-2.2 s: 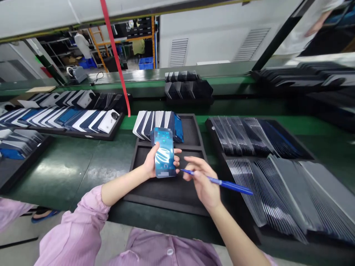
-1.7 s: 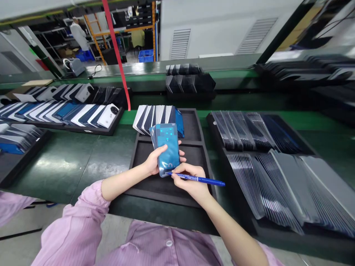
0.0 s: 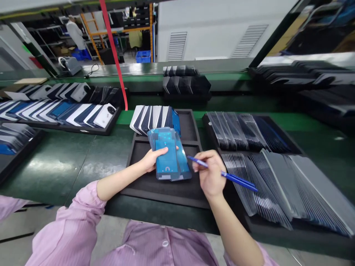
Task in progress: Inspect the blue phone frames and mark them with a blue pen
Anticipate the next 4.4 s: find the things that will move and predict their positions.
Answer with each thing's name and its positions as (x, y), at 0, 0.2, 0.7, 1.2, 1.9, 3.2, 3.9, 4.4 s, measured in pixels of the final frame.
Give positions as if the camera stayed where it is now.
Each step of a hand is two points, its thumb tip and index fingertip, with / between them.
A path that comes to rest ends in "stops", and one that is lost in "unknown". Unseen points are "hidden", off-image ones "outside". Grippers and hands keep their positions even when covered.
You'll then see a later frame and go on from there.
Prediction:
blue pen: (225, 174) (196, 179) (191, 180) (219, 173) (245, 167) (204, 174) (194, 179) (197, 169)
single blue phone frame: (166, 154) (166, 154) (165, 153) (167, 154) (221, 148) hidden hidden hidden
left hand: (171, 149)/(176, 149) (171, 149)/(175, 149) (169, 148)/(174, 148) (171, 149)/(175, 148) (170, 149)/(177, 151) (174, 152)/(175, 153) (172, 150)/(176, 152) (177, 157)/(177, 151)
right hand: (204, 157)/(197, 159) (171, 173)/(176, 175) (168, 176)/(173, 181) (194, 153)/(190, 154) (226, 149)/(236, 154) (183, 166)/(177, 168) (168, 176)/(174, 182) (181, 157)/(186, 155)

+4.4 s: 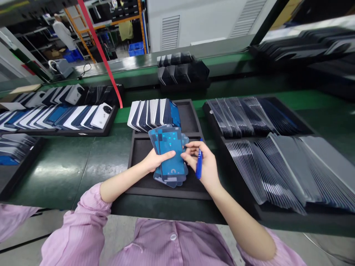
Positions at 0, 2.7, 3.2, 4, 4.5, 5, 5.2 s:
blue pen: (200, 163) hidden (187, 159) (187, 167) (273, 164) (197, 175) (195, 175)
stack of blue phone frames: (169, 155) hidden (171, 148) (167, 155) (166, 154) (162, 152) (162, 152)

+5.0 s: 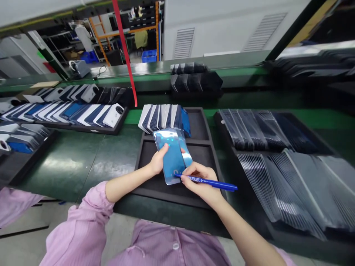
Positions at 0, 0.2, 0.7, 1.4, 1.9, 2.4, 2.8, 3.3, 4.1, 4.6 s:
blue pen: (207, 182) (205, 182) (204, 181) (204, 174) (215, 169) (215, 186) (207, 172) (244, 185) (202, 183) (210, 171)
stack of blue phone frames: (172, 155) (172, 155) (172, 154) (179, 156) (184, 159) (182, 158) (182, 157) (177, 157) (172, 152) (177, 158)
left hand: (169, 142)/(182, 152) (169, 142)/(181, 152) (169, 141)/(182, 150) (182, 157)/(180, 150) (183, 155)/(190, 159) (188, 177)/(193, 173) (186, 170)/(187, 162) (181, 149)/(183, 149) (176, 145)/(177, 145) (186, 162)/(180, 149)
right hand: (180, 176)/(187, 180) (180, 177)/(187, 185) (180, 176)/(188, 182) (189, 161)/(200, 165) (200, 155)/(201, 155) (197, 169)/(194, 165) (192, 162)/(191, 158) (218, 168)/(206, 160) (182, 178)/(182, 183) (193, 161)/(194, 154)

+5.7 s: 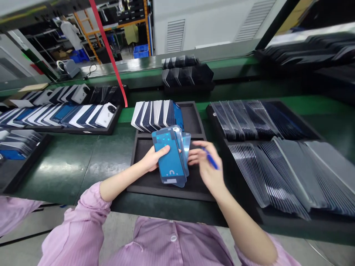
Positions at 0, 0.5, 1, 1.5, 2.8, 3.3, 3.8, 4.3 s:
blue pen: (210, 158) (197, 179) (193, 179) (220, 169) hidden hidden hidden (198, 161)
stack of blue phone frames: (171, 155) (167, 151) (166, 151) (167, 150) (167, 147) (158, 147) (148, 148) (152, 151)
left hand: (172, 146)/(175, 149) (170, 144)/(172, 145) (170, 144)/(172, 144) (170, 146)/(173, 146) (175, 164)/(176, 129) (174, 174)/(159, 127) (167, 168)/(154, 136) (170, 166)/(161, 140)
right hand: (200, 150)/(196, 146) (170, 175)/(180, 179) (171, 174)/(181, 181) (201, 147)/(195, 150) unknown

